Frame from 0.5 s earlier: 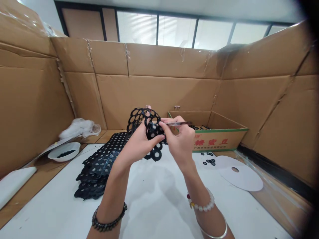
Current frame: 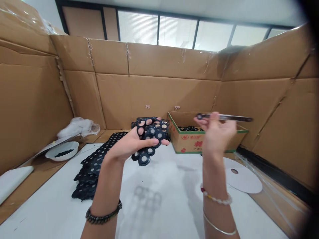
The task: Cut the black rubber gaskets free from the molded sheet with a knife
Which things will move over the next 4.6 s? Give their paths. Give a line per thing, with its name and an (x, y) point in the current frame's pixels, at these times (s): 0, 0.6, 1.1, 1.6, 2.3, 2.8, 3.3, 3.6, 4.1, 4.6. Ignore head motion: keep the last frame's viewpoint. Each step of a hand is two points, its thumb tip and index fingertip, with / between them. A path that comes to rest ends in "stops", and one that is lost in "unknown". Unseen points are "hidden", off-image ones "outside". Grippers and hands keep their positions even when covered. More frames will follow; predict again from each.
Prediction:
black perforated molded rubber sheet: (150, 136) (135, 113) (138, 114) (135, 115) (137, 127) (134, 127) (126, 126) (126, 125) (135, 128) (137, 126)
flat metal knife: (225, 118) (206, 119) (215, 125) (204, 125) (179, 176) (183, 178) (182, 178) (206, 169) (172, 162) hidden
small black rubber gasket: (200, 116) (174, 129) (175, 131) (170, 127) (156, 122) (152, 125) (148, 124) hidden hidden hidden
left hand: (162, 139)/(161, 122) (174, 137)/(158, 123) (176, 136)/(151, 89) (172, 130)/(147, 92) (159, 135)/(142, 123) (157, 132)/(143, 116) (147, 129)/(134, 104) (147, 130)/(132, 100) (153, 133)/(139, 102) (147, 123)/(136, 109)
right hand: (214, 109)/(216, 115) (189, 114)/(190, 120) (191, 116)/(195, 130) (185, 116)/(190, 134) (155, 146)/(155, 157) (155, 151)/(157, 160) (153, 156)/(156, 158) (182, 150)/(183, 150) (153, 144)/(146, 129) unknown

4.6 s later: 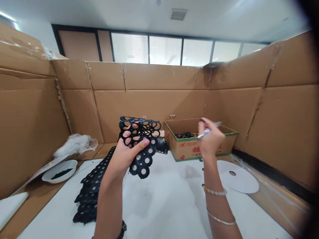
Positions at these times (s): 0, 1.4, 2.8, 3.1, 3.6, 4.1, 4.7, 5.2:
black perforated molded rubber sheet: (142, 141) (160, 144) (147, 143) (150, 148) (137, 140) (155, 136) (154, 143) (144, 150)
flat metal knife: hidden (180, 143) (180, 163) (187, 167) (173, 173) (180, 168) (193, 150) hidden
left hand: (151, 138)/(138, 124) (168, 144)/(162, 143) (163, 150)/(156, 135) (164, 153)/(157, 153) (155, 149)/(151, 136) (166, 151)/(159, 129) (166, 153)/(162, 136) (157, 145)/(153, 129)

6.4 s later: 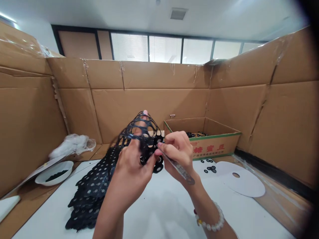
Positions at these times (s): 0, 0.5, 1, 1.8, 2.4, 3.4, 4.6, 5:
black perforated molded rubber sheet: (144, 136) (144, 146) (136, 148) (156, 149) (162, 152) (160, 153) (156, 158) (156, 158)
flat metal knife: (176, 165) (190, 186) (198, 177) (212, 166) (193, 162) (215, 142) (192, 130) (195, 130)
small black rubber gasket: hidden (161, 140) (162, 140) (175, 133) hidden hidden (170, 133) (171, 133)
left hand: (159, 151)/(152, 130) (168, 149)/(162, 127) (151, 171)/(138, 138) (164, 154)/(165, 134) (171, 155)/(170, 135) (173, 159)/(170, 151) (163, 154)/(167, 139) (163, 154)/(166, 138)
right hand: (161, 144)/(162, 154) (168, 151)/(169, 154) (167, 157)/(173, 161) (183, 143)/(184, 147) (179, 141)/(176, 149) (188, 135)/(193, 146) (178, 126)/(186, 132) (179, 126)/(186, 133)

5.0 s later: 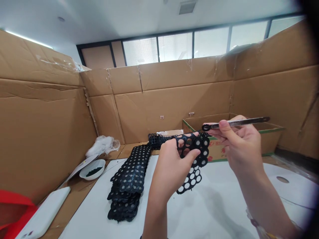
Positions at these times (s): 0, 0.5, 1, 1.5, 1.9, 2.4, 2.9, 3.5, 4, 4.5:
black perforated molded rubber sheet: (192, 154) (193, 155) (190, 150) (177, 145) (181, 151) (183, 150) (189, 149) (197, 151) (197, 152) (191, 152)
flat metal knife: (238, 123) (244, 123) (245, 123) (258, 129) (223, 141) (236, 148) (253, 152) (261, 153) (263, 153) (272, 144)
small black rubber gasket: (206, 127) (208, 126) (203, 124) (202, 128) (202, 131) (208, 132) (218, 138) (224, 146) (225, 140) (233, 133)
left hand: (200, 150)/(201, 134) (211, 154)/(206, 134) (203, 149)/(199, 129) (189, 143)/(180, 125) (193, 152)/(192, 130) (191, 151)/(192, 133) (190, 150)/(195, 141) (190, 150)/(201, 143) (188, 152)/(199, 143) (191, 153)/(203, 147)
right hand: (217, 119)/(225, 127) (223, 119)/(228, 126) (225, 118)/(224, 125) (240, 115)/(223, 109) (197, 139)/(196, 120) (202, 142)/(201, 127) (211, 141)/(211, 131) (219, 142)/(222, 139) (218, 143)/(219, 129) (227, 133)/(223, 132)

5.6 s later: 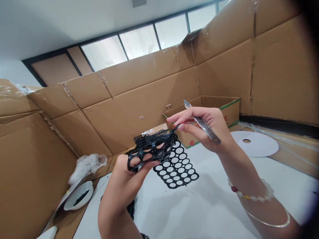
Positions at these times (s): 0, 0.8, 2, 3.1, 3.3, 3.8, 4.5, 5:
black perforated molded rubber sheet: (160, 154) (106, 147) (142, 144) (157, 142) (153, 138) (161, 137) (172, 148) (168, 153)
flat metal knife: (202, 123) (198, 110) (170, 152) (173, 149) (171, 143) (191, 139) (218, 103) (196, 104)
small black rubber gasket: hidden hidden hidden hidden hidden (167, 125) (175, 124) (175, 128)
left hand: (159, 161)/(164, 162) (117, 144)/(109, 140) (150, 140)/(135, 134) (162, 140)/(167, 128) (159, 137)/(162, 129) (170, 134)/(172, 127) (181, 147)/(180, 136) (172, 151)/(168, 132)
right hand: (176, 123)/(179, 125) (189, 108)/(191, 100) (153, 156)/(164, 156) (163, 140)/(166, 148) (159, 139)/(162, 140) (171, 131)/(170, 134) (193, 111)/(195, 116) (184, 108)/(187, 116)

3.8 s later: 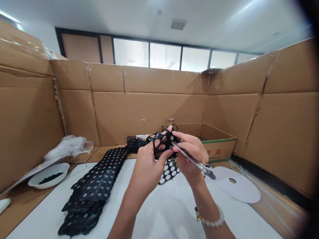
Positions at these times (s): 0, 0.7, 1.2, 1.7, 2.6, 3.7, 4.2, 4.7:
black perforated molded rubber sheet: (163, 146) (171, 160) (168, 164) (163, 159) (156, 157) (167, 174) (133, 142) (137, 142)
flat metal knife: (192, 159) (227, 137) (207, 130) (215, 134) (200, 165) (234, 157) (207, 136) (179, 165)
small black rubber gasket: (172, 138) (182, 140) (181, 143) (182, 147) (173, 148) (214, 137) (197, 128) hidden
left hand: (173, 147)/(176, 141) (180, 162)/(181, 152) (171, 163)/(173, 144) (178, 156)/(173, 139) (170, 159)/(162, 128) (179, 189)/(183, 160) (151, 138)/(137, 117) (153, 137)/(140, 121)
right hand: (176, 145)/(175, 147) (201, 135)/(203, 140) (196, 129)/(195, 137) (203, 131)/(197, 135) (184, 152)/(177, 136) (215, 133)/(210, 141) (194, 130)/(202, 123) (171, 164)/(171, 153)

